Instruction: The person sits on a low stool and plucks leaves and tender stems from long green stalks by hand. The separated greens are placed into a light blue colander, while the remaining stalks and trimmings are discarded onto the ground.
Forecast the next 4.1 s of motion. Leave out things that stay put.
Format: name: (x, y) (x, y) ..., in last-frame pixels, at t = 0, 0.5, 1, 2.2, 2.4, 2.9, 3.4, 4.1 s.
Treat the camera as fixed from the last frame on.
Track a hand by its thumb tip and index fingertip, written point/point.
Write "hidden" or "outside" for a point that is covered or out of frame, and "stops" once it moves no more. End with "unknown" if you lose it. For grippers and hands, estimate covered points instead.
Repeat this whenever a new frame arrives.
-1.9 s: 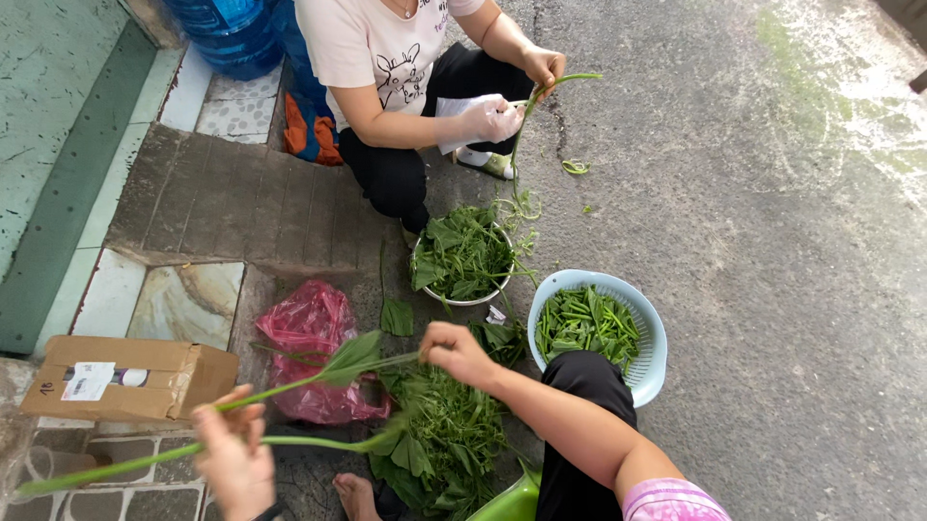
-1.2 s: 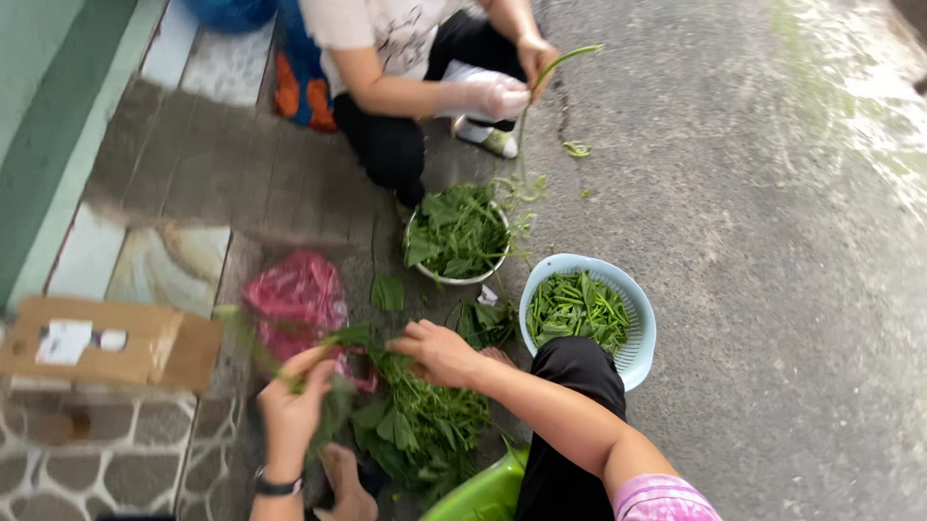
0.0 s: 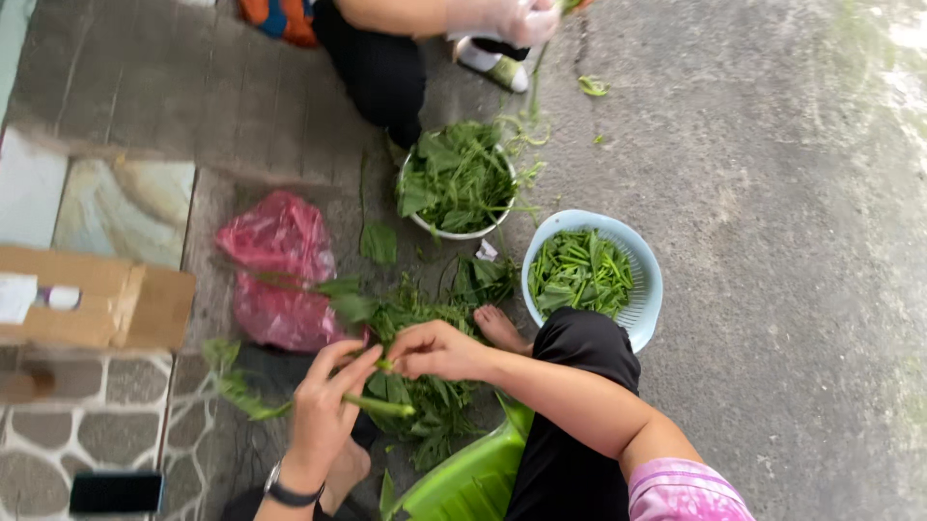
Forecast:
long green vegetable stalk: (342, 394) (357, 374) (211, 384) (335, 346) (346, 361) (349, 363) (354, 360) (314, 350)
left hand: (359, 371)/(379, 347) (389, 366)/(393, 352) (213, 350)/(241, 342) (377, 331)/(385, 318) (402, 360)/(396, 339) (405, 354)/(401, 343) (401, 352)/(400, 342) (358, 334)/(361, 328)
right hand: (396, 366)/(385, 368) (403, 367)/(400, 368) (421, 331)/(415, 333) (409, 357)/(390, 360) (406, 335)/(395, 334) (406, 342)/(396, 338) (412, 335)/(406, 311) (397, 369)/(398, 368)

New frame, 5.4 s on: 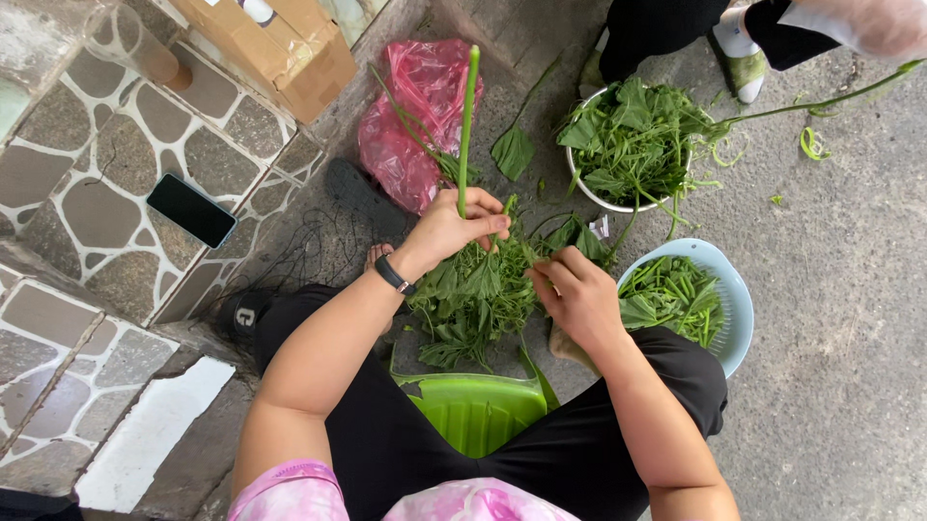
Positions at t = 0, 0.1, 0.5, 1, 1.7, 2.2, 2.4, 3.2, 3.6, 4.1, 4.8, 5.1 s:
long green vegetable stalk: (462, 203) (468, 210) (480, 236) (469, 252) (476, 249) (482, 259) (494, 271) (474, 274) (483, 269) (479, 254) (481, 261) (469, 255)
green leaf with short stem: hidden hidden hidden hidden (512, 293) (508, 285) (516, 278) (551, 246) (542, 269) (541, 245) (540, 251) (637, 248)
left hand: (510, 221)/(503, 210) (516, 231)/(510, 219) (523, 251)/(518, 242) (504, 284)/(508, 269) (506, 269)/(520, 250) (509, 256)/(521, 249) (524, 265)/(547, 254) (521, 259)/(530, 264) (524, 267)/(521, 259) (525, 263)/(525, 264) (526, 272)/(523, 271) (520, 271)/(515, 265)
right hand: (539, 270)/(539, 270) (534, 274)/(530, 266) (520, 286)/(514, 278) (590, 241)/(588, 241) (531, 267)/(532, 265) (530, 268)/(535, 255) (526, 268)/(531, 259) (589, 262)/(588, 241) (546, 265)/(544, 262) (540, 264)/(539, 264) (540, 269)/(540, 270) (681, 245)/(680, 241)

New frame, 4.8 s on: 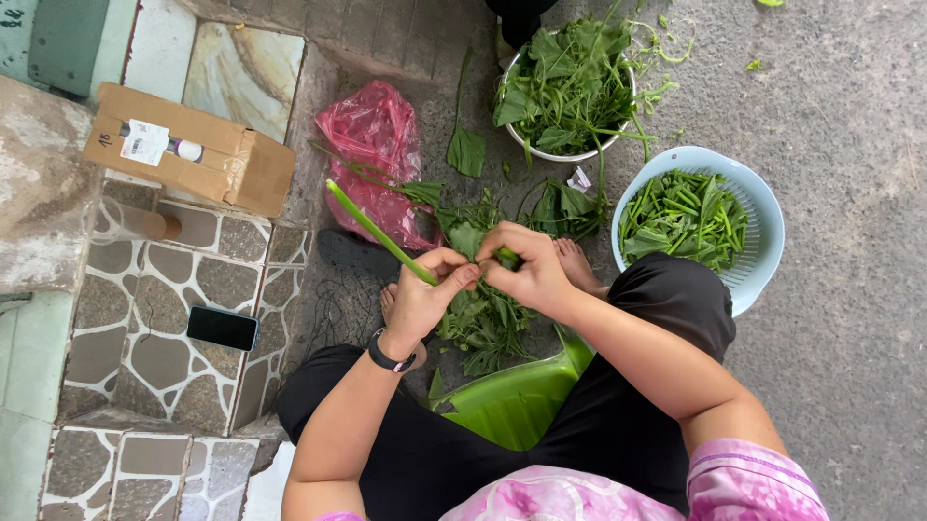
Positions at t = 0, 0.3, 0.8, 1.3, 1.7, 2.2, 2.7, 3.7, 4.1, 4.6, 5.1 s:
long green vegetable stalk: (426, 275) (416, 274) (423, 281) (431, 281) (417, 281) (455, 266) (466, 311) (458, 319) (466, 309) (463, 318) (464, 325)
green leaf with short stem: (475, 243) (552, 202) (485, 259) (506, 270) (578, 224) hidden hidden hidden hidden hidden hidden
left hand: (475, 266)/(473, 266) (468, 268)/(463, 264) (476, 282)/(470, 278) (481, 287)/(481, 285) (468, 285)/(465, 281) (455, 277)/(465, 254) (498, 306)/(513, 283) (448, 309)/(476, 292) (462, 315)/(477, 297) (456, 322)/(467, 293) (465, 328)/(474, 308)
right hand: (480, 260)/(478, 260) (588, 181)/(588, 177) (484, 284)/(476, 273) (485, 283)/(484, 280) (580, 208)/(580, 200) (667, 185)/(659, 168) (538, 303)/(529, 295) (468, 322)/(462, 324) (475, 309)/(480, 317) (467, 330)/(467, 329) (469, 333)/(468, 332)

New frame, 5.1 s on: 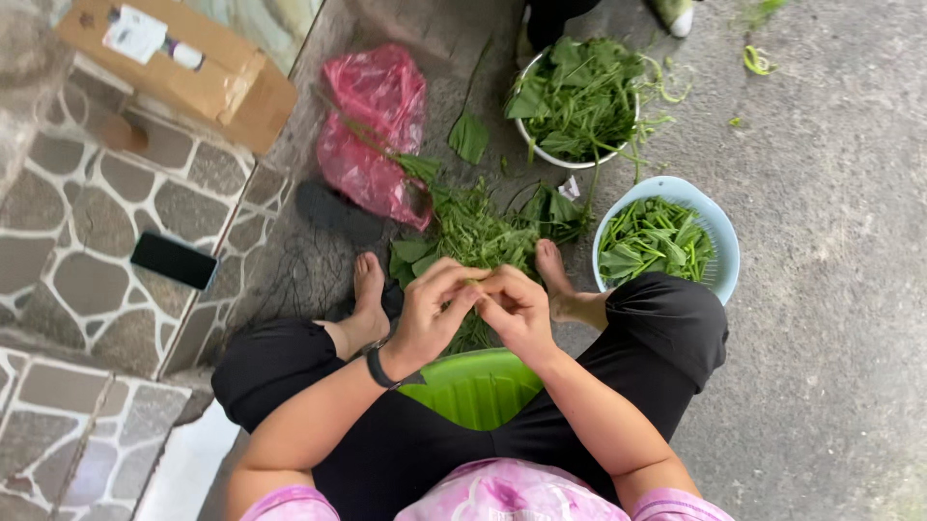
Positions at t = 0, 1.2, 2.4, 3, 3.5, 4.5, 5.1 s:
long green vegetable stalk: (472, 285) (470, 288) (464, 284) (460, 277) (451, 274) (456, 263) (443, 261)
left hand: (478, 286)/(487, 269) (463, 268)/(478, 278) (475, 279)/(481, 272) (455, 261)/(463, 275) (443, 248)/(455, 261) (453, 257)/(457, 272) (442, 245)/(453, 257)
right hand: (473, 296)/(472, 295) (476, 302)/(478, 302) (465, 302)/(463, 316) (471, 298)/(468, 314) (470, 307)/(470, 320) (459, 292)/(453, 299) (462, 302)/(462, 312)

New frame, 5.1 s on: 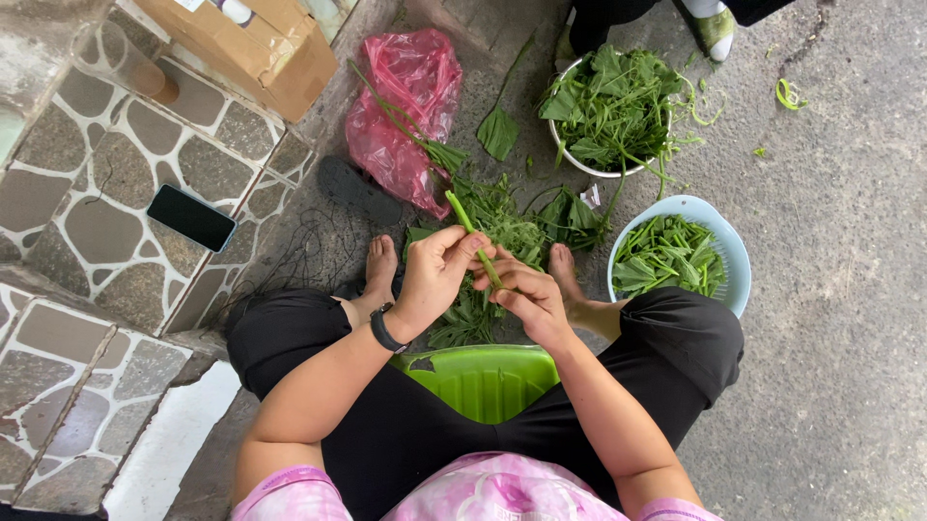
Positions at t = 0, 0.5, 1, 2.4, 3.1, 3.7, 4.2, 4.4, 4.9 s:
long green vegetable stalk: (478, 249) (491, 252) (481, 237) (455, 223) (451, 175) (518, 225) (516, 227) (517, 238) (520, 251)
left hand: (480, 232)/(488, 246) (498, 260)/(500, 257) (488, 245)/(494, 262) (458, 215)/(477, 228) (445, 196)/(448, 174) (504, 224)/(517, 217) (502, 226)/(528, 215) (502, 227)/(525, 221) (529, 266)/(541, 231)
right hand: (492, 291)/(489, 302) (491, 277)/(487, 285) (488, 279)/(479, 283) (491, 290)/(488, 302) (503, 262)/(509, 263) (593, 213)/(579, 195) (560, 244)/(550, 236) (539, 265)/(533, 263) (526, 256)/(527, 258)

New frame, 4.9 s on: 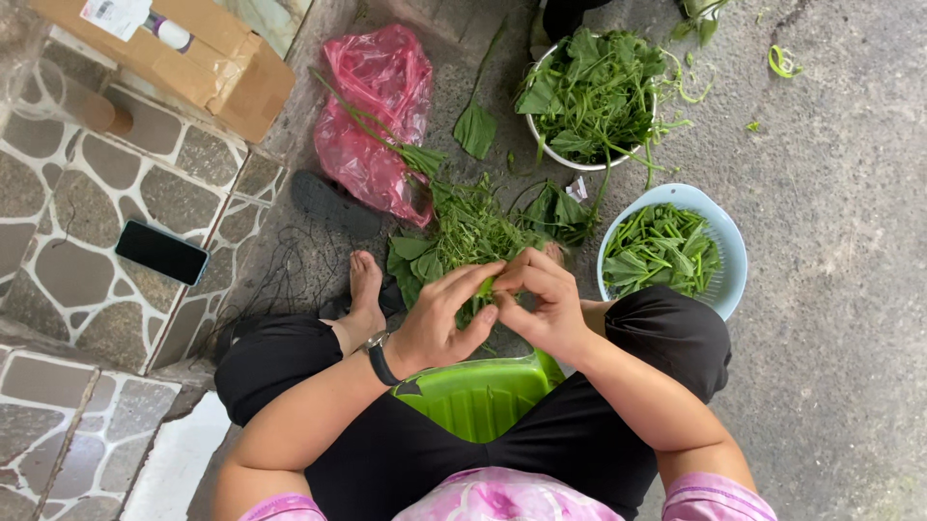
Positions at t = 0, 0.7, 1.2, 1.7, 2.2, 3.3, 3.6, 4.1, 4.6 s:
long green vegetable stalk: (485, 287) (492, 291) (417, 216) (414, 235) (479, 266) (494, 287) stops
left hand: (493, 305)/(506, 263) (493, 290)/(503, 283) (377, 186)/(401, 195) (404, 191)/(428, 201) (485, 274)/(489, 263) (487, 299)/(485, 288) (492, 297)/(487, 284) stops
right hand: (493, 289)/(494, 291) (501, 291)/(499, 295) (498, 340)/(494, 347) (480, 301)/(461, 292) (501, 262)/(492, 252) (482, 304)/(483, 269) (488, 296)/(489, 280) (489, 304)/(500, 286) (516, 287)/(508, 280)

